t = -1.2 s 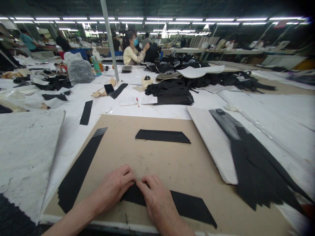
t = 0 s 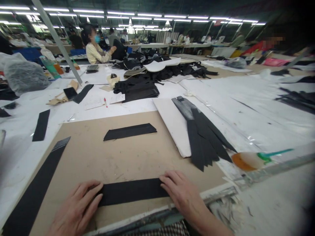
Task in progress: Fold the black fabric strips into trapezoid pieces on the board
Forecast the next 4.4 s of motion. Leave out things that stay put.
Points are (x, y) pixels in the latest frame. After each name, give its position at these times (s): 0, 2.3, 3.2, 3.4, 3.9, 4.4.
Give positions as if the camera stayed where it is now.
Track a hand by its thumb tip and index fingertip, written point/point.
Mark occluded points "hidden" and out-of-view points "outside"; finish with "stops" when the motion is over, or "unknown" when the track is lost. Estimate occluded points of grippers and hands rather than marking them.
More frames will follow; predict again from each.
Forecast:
black fabric strip: (132, 191) (132, 132) stops
left hand: (98, 198)/(103, 186) outside outside outside unknown
right hand: (164, 184)/(160, 180) outside outside outside outside outside

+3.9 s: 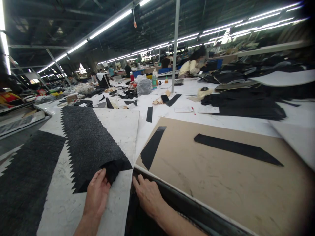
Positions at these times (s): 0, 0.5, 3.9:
black fabric strip: (104, 174) (78, 177) (260, 198)
left hand: (106, 170)/(108, 169) (59, 185)/(61, 180) outside/(310, 234)
right hand: (143, 189)/(135, 180) (142, 187)/(136, 186) outside/(312, 220)

